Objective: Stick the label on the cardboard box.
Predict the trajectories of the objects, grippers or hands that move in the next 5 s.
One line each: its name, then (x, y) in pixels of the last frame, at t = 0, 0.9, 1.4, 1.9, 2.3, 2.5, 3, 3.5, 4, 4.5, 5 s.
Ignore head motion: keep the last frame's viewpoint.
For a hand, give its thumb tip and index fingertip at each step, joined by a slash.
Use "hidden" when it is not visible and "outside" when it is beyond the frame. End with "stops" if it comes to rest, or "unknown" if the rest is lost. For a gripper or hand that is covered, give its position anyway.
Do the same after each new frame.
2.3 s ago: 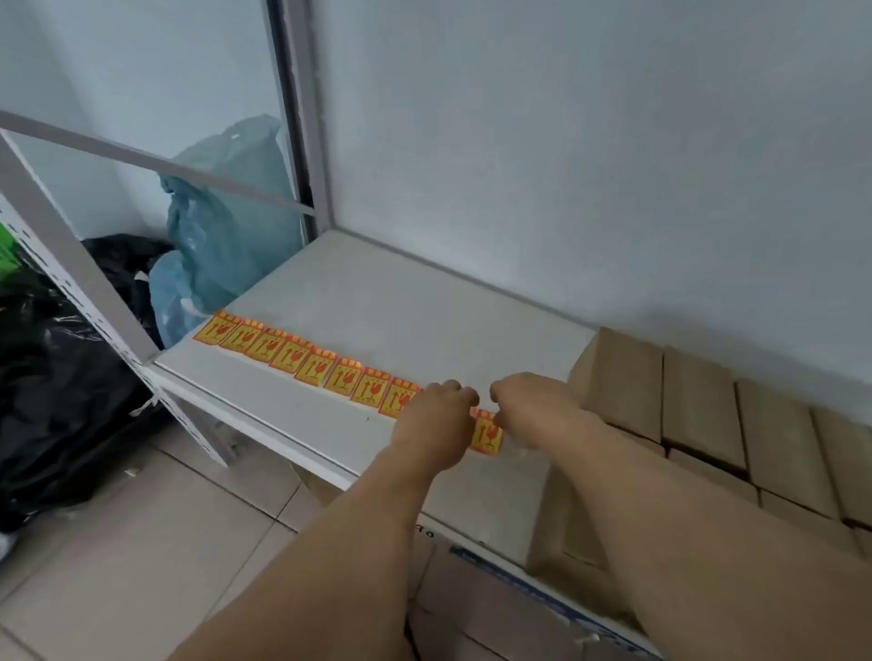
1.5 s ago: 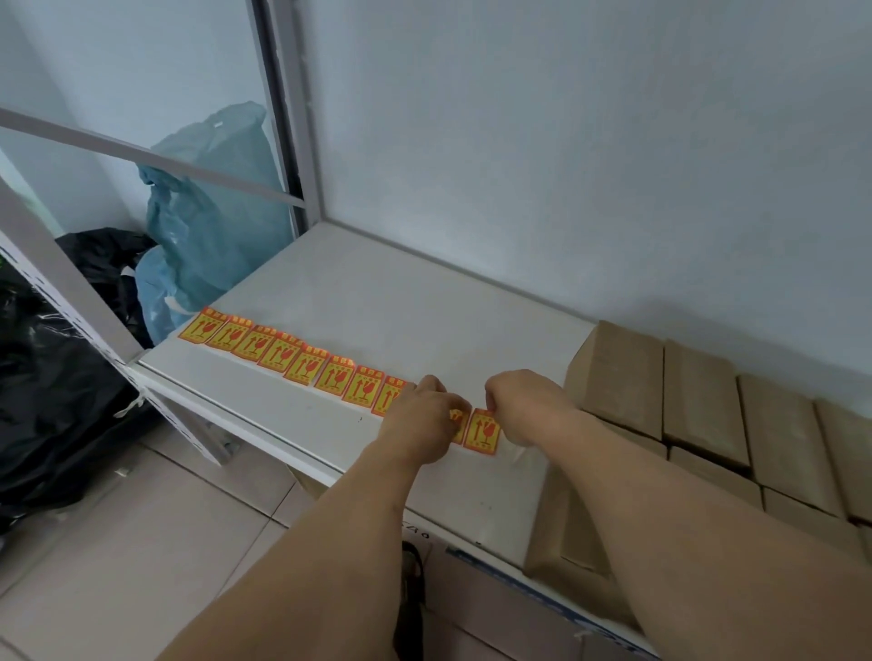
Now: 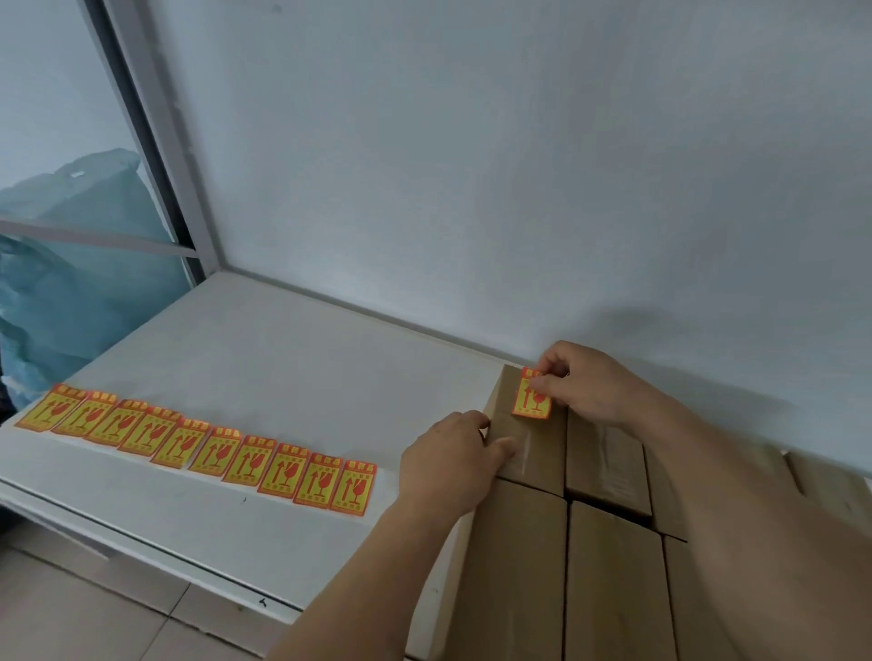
left hand: (514, 432)/(488, 412) (514, 432)/(488, 413) (514, 432)/(492, 403) (513, 430)/(488, 405) (490, 418)/(470, 403) (402, 423)/(397, 401) (322, 470)/(334, 445) (329, 478)/(337, 445) (332, 479)/(336, 446) (331, 480)/(336, 448) (329, 486)/(337, 453)
right hand: (528, 379)/(533, 375) (528, 379)/(536, 369) (516, 398)/(524, 370) (518, 403)/(529, 369) (531, 397)/(535, 368) (479, 397)/(470, 384) (369, 470)/(377, 460) (371, 467)/(377, 462) (375, 462)/(374, 459) (371, 467)/(373, 462) (385, 464)/(387, 457)

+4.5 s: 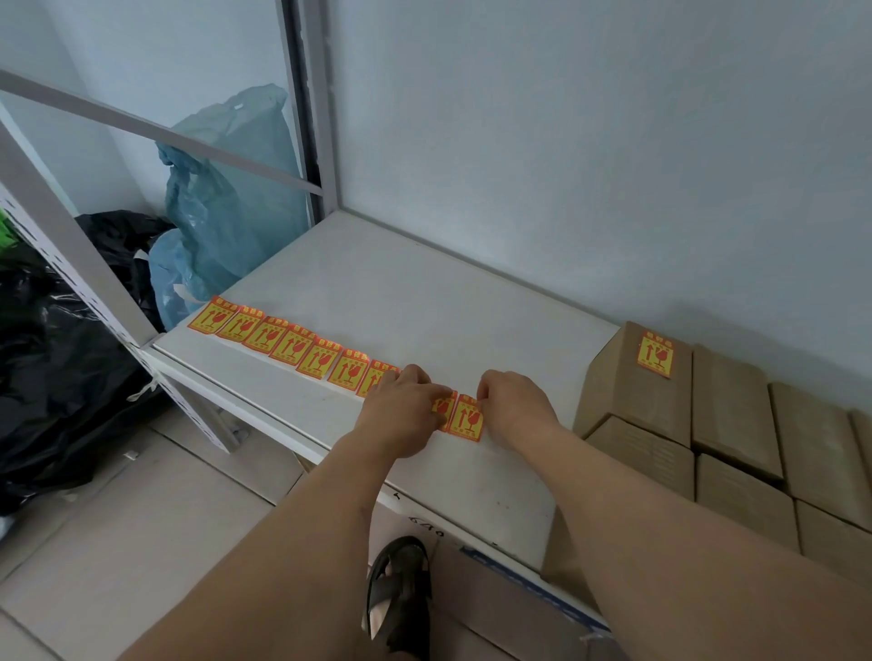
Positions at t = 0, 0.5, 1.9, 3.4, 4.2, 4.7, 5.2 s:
yellow and red fragile label: (466, 417) (481, 413) (750, 382) (735, 378) (726, 383) stops
left hand: (450, 407)/(452, 381) (447, 413)/(452, 385) (744, 433)/(727, 409) (741, 434)/(723, 408) (732, 432)/(719, 409) (731, 431)/(719, 410) (543, 364)/(540, 347)
right hand: (485, 402)/(485, 398) (503, 399)/(502, 394) (752, 365)/(759, 361) (731, 370)/(733, 360) (724, 390)/(729, 361) (714, 386)/(715, 358) (626, 345)/(609, 337)

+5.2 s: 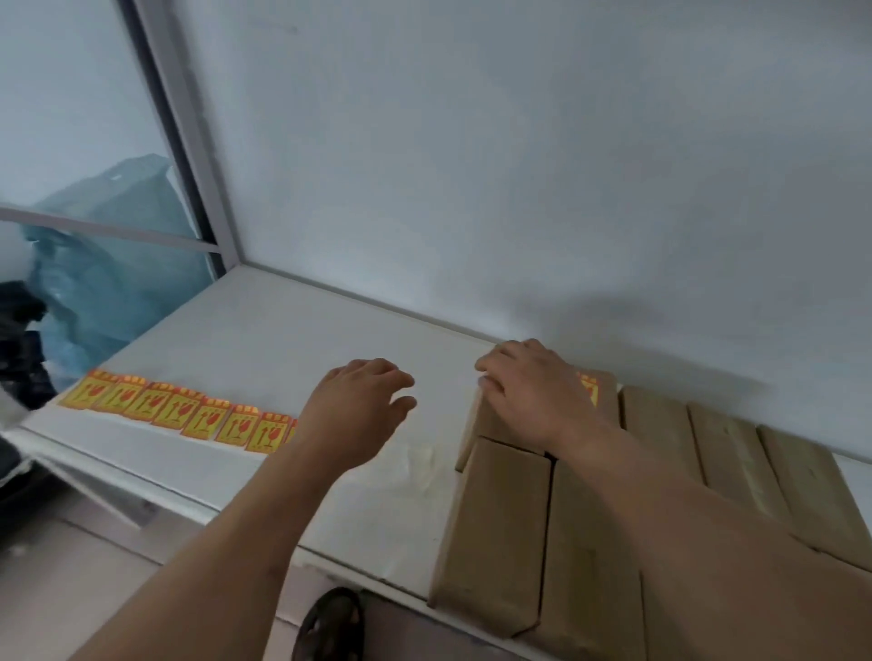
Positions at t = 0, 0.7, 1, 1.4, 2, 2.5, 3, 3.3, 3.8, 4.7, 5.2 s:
yellow and red fragile label: (332, 448) (332, 448) (331, 448) (330, 448) (339, 446) (413, 426) (628, 422) (698, 416) (672, 417) (662, 414) (664, 412)
left hand: (412, 396)/(414, 379) (303, 446)/(310, 419) (308, 445)/(314, 413) (311, 449)/(315, 414) (311, 449)/(316, 416) (393, 398)/(393, 378) (590, 412)/(580, 395) (655, 442)/(652, 426) (677, 476)/(673, 454) stops
right hand: (482, 370)/(474, 363) (346, 434)/(354, 431) (351, 431)/(352, 428) (348, 438)/(356, 424) (363, 428)/(362, 421) (427, 401)/(419, 396) (639, 394)/(638, 398) (713, 393)/(710, 395) (671, 401)/(675, 397) (661, 401)/(661, 400) (658, 404)/(665, 396)

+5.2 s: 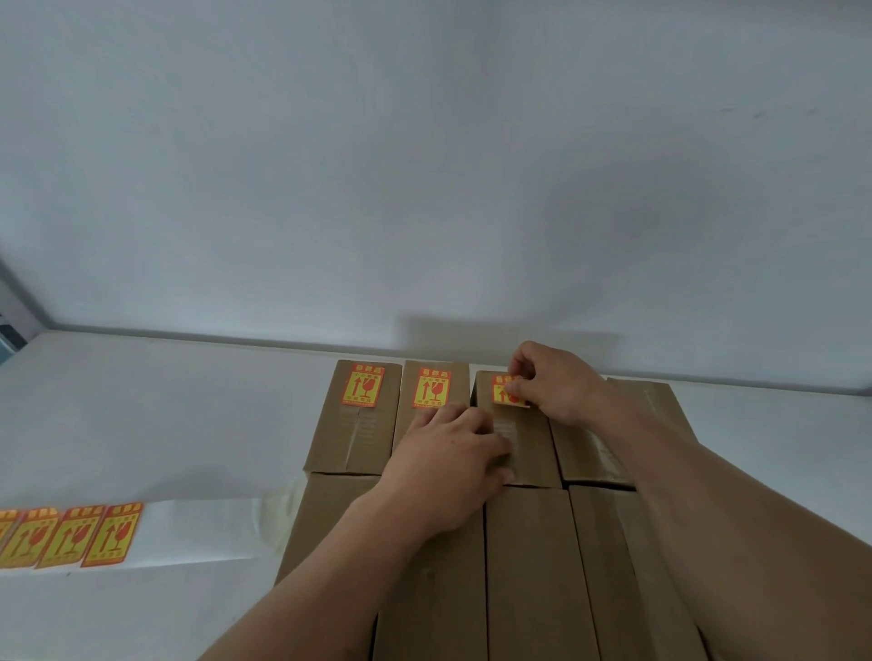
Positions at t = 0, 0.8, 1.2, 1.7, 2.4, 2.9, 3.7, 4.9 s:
yellow and red fragile label: (113, 533) (113, 533) (113, 533) (113, 533) (113, 533) (113, 533) (110, 537) (143, 524)
left hand: (516, 459)/(516, 434) (515, 463)/(515, 438) (511, 463)/(513, 434) (512, 465)/(512, 440) (175, 466)/(173, 443) (71, 516)/(81, 488) (88, 542)/(102, 497) (95, 523)/(102, 486)
right hand: (504, 384)/(509, 374) (497, 403)/(501, 371) (485, 404)/(486, 374) (508, 406)/(509, 376) (271, 436)/(278, 430) (119, 501)/(140, 477) (140, 511)/(152, 498) (174, 491)/(175, 489)

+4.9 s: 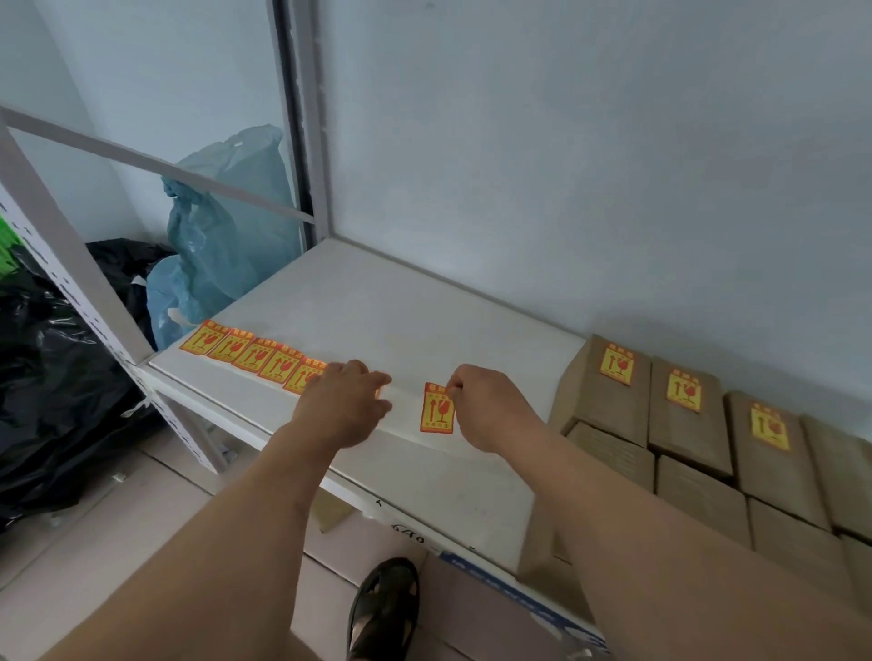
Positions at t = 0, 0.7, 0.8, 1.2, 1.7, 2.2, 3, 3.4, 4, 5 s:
yellow and red fragile label: (437, 409) (841, 471) outside outside (863, 458) (855, 457) (853, 453) (844, 456) stops
left hand: (392, 395)/(391, 370) (761, 440)/(749, 420) (813, 467)/(800, 444) outside outside (864, 523)/outside (869, 520)/outside (869, 523)/outside (870, 521)/outside (507, 389)/(506, 377)
right hand: (458, 393)/(451, 392) (848, 440)/(845, 445) outside outside (861, 440)/(860, 438) (852, 436)/(849, 436) (844, 439)/(858, 431) (836, 456)/(828, 430) (841, 453)/(839, 425) (609, 382)/(599, 384)

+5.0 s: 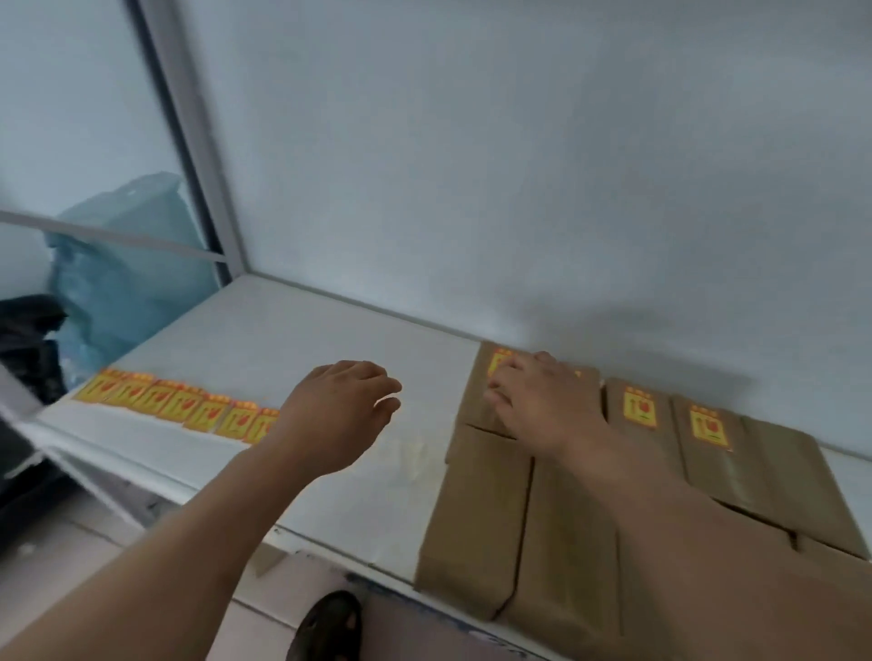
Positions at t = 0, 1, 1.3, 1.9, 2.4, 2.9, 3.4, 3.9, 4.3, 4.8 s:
yellow and red fragile label: hidden (262, 425) (263, 426) (260, 427) (296, 429) (467, 406) (738, 455) (827, 452) (814, 452) (801, 451)
left hand: (392, 399)/(396, 389) (247, 420)/(257, 396) (251, 424)/(257, 395) (251, 427)/(258, 397) (254, 420)/(261, 397) (436, 394)/(439, 379) (703, 450)/(693, 442) (840, 535)/(827, 510) (838, 538)/(823, 517) (836, 538)/(824, 519)
right hand: (488, 383)/(487, 386) (280, 410)/(287, 404) (286, 405)/(290, 404) (275, 413)/(285, 400) (319, 409)/(317, 416) (482, 383)/(477, 386) (747, 443)/(744, 442) (836, 446)/(825, 445) (803, 436)/(801, 436) (792, 438)/(791, 437)

